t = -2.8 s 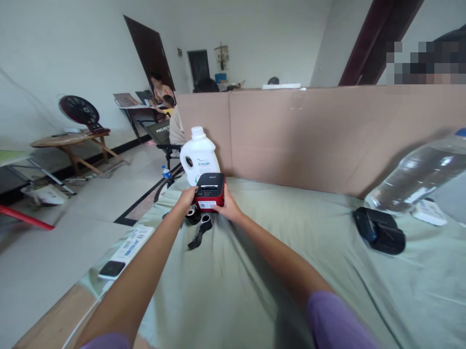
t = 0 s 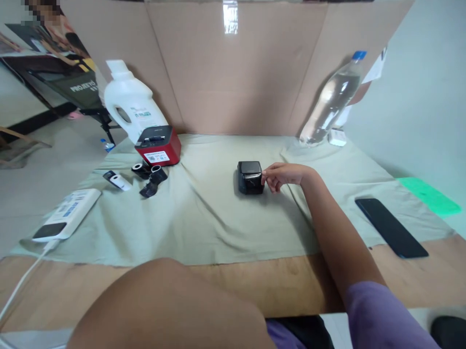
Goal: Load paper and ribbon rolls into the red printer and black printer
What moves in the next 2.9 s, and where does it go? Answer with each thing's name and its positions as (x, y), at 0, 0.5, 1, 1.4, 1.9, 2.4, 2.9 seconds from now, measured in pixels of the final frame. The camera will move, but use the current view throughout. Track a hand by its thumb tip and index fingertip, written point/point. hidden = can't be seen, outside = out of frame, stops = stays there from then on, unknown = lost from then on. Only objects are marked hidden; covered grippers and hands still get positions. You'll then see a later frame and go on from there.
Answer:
right hand: (259, 176)/(264, 184) (269, 169)/(275, 176) (269, 168)/(271, 173) (269, 168)/(260, 165) stops

